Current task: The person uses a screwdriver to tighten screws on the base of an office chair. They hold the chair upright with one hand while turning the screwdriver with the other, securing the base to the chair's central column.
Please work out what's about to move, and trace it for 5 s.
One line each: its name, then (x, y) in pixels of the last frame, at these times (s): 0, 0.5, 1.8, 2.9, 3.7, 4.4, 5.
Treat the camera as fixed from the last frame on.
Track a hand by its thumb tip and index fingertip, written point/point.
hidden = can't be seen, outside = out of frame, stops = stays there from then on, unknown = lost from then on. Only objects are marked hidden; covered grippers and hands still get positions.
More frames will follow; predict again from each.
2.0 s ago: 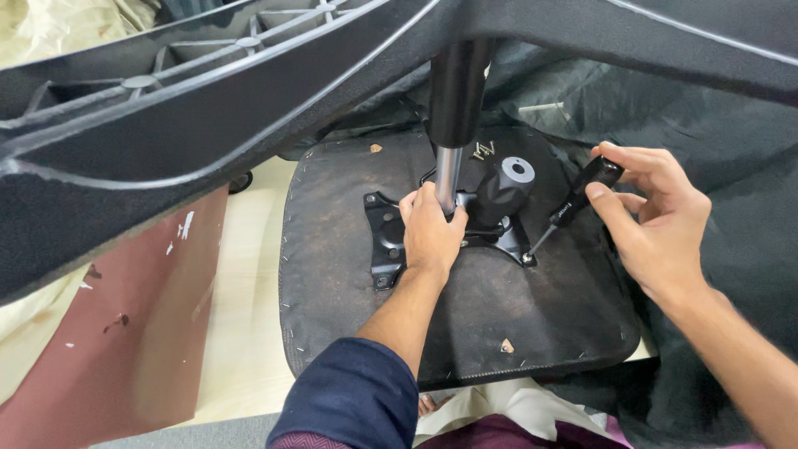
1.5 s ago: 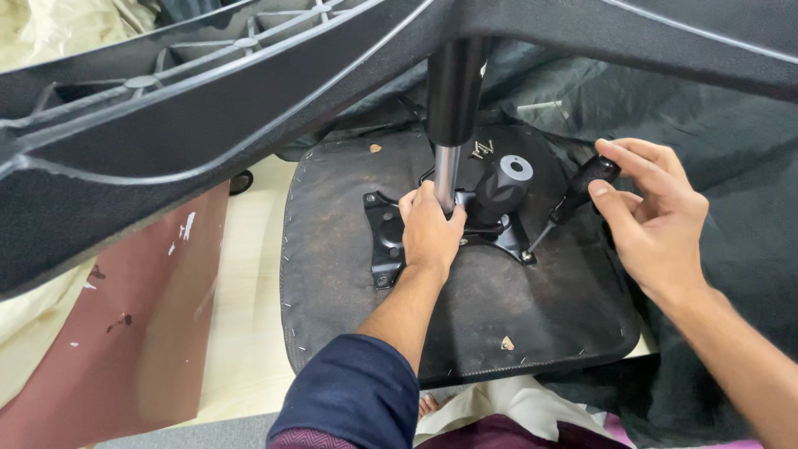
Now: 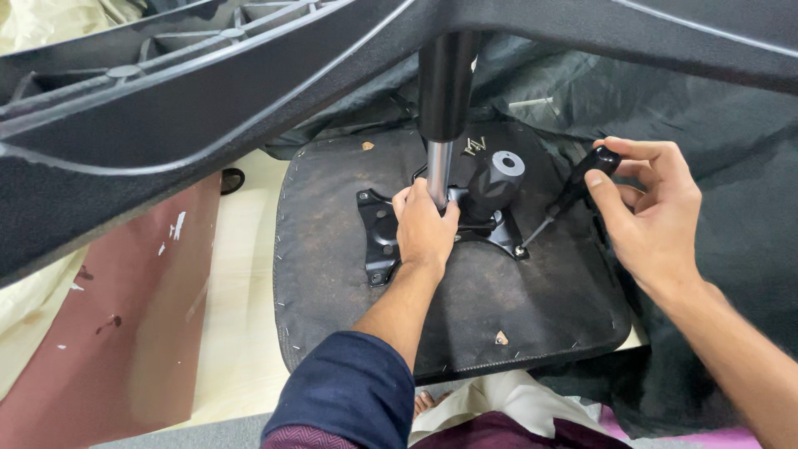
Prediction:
black-handled screwdriver: (572, 191) (575, 193) (552, 190) (562, 191) (557, 196) stops
right hand: (591, 175)/(609, 146) (602, 183)/(624, 157) (567, 178)/(576, 151) (575, 168)/(587, 147) (583, 182)/(603, 161) (572, 177)/(590, 156) (570, 183)/(577, 154)

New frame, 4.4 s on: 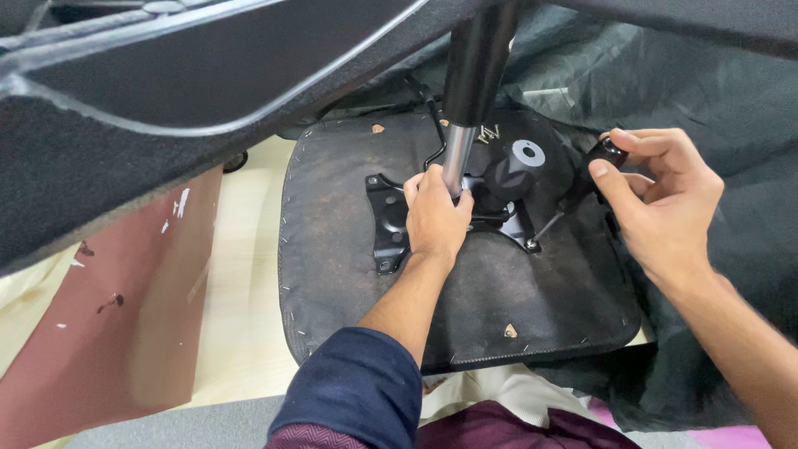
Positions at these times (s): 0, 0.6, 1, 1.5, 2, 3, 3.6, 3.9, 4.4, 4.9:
right hand: (601, 170)/(621, 149) (600, 176)/(610, 146) (589, 157)/(612, 138) (596, 156)/(618, 141) (604, 158)/(619, 124) (599, 161)/(622, 137) (609, 157)/(641, 127) (616, 167)/(626, 133) (608, 170)/(625, 136) (583, 164)/(621, 141)

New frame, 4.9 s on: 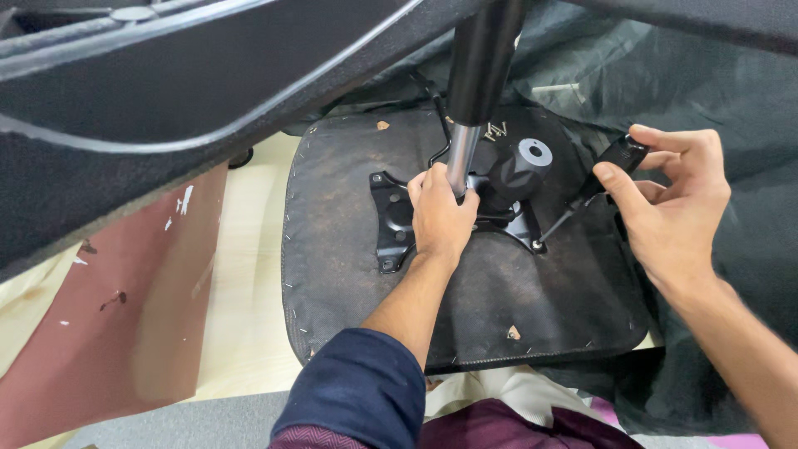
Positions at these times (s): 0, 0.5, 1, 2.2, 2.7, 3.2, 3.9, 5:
right hand: (602, 165)/(643, 141) (594, 152)/(621, 118) (608, 147)/(622, 111) (611, 170)/(624, 123) (605, 165)/(650, 138) (617, 162)/(646, 143) (610, 162)/(626, 143) (604, 158)/(634, 134)

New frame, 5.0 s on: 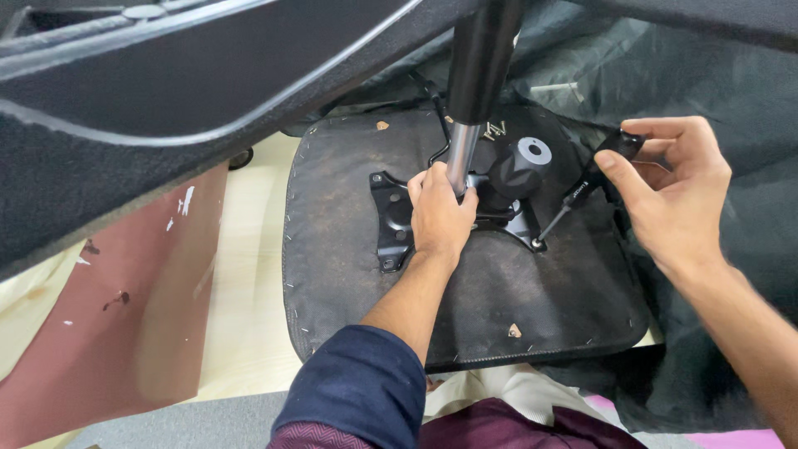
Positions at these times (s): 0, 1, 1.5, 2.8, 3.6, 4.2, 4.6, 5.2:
left hand: (472, 192)/(454, 181) (474, 190)/(456, 180) (474, 189)/(456, 179) (472, 191)/(454, 184) (476, 178)/(459, 177) (477, 180)/(455, 178) (487, 174)/(464, 171) (506, 101)/(467, 71)
right hand: (603, 155)/(633, 130) (613, 173)/(631, 138) (621, 171)/(630, 125) (612, 171)/(631, 139) (615, 162)/(622, 124) (615, 163)/(627, 123) (612, 169)/(623, 119) (607, 174)/(621, 126)

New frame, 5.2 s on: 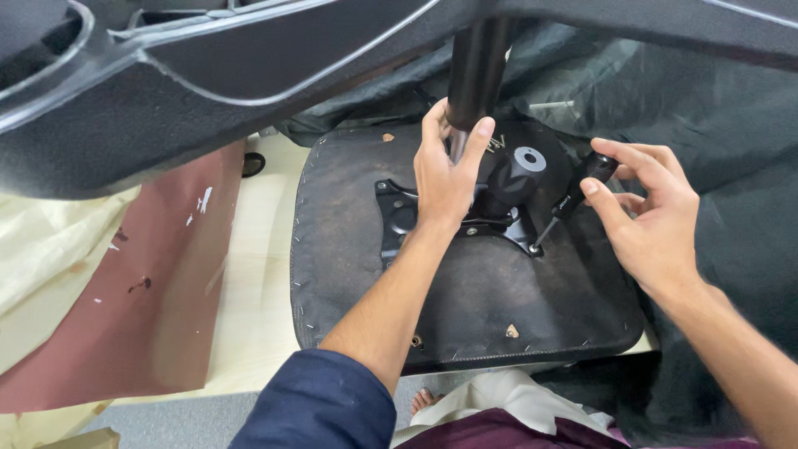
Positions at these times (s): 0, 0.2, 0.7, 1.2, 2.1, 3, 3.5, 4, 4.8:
left hand: (489, 122)/(456, 96) (490, 117)/(467, 94) (491, 116)/(468, 106) (492, 121)/(473, 109) (477, 165)/(464, 165) (480, 155)/(467, 191) (484, 162)/(468, 192) stops
right hand: (585, 186)/(594, 143) (585, 187)/(594, 145) (585, 187)/(595, 143) (603, 189)/(643, 151) (622, 205)/(641, 175) (603, 188)/(614, 151) (606, 191)/(618, 148) (595, 183)/(621, 157) (584, 181)/(608, 165)

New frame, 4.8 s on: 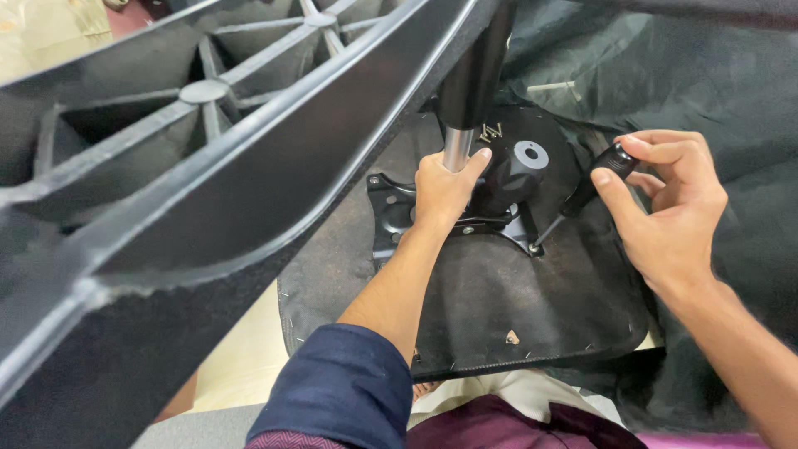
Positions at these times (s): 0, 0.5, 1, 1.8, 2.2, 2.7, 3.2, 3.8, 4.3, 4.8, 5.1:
black-handled screwdriver: (585, 191) (582, 190) (589, 192) (599, 193) (600, 197) (600, 197) (594, 192) (599, 193) (590, 194) (582, 196) (578, 196)
right hand: (601, 172)/(630, 155) (599, 171)/(618, 151) (613, 180)/(626, 144) (623, 178)/(632, 137) (617, 179)/(639, 152) (620, 176)/(639, 166) (619, 175)/(633, 139) (621, 176)/(636, 136) (616, 178)/(627, 153) (601, 178)/(616, 150) (590, 178)/(612, 155)

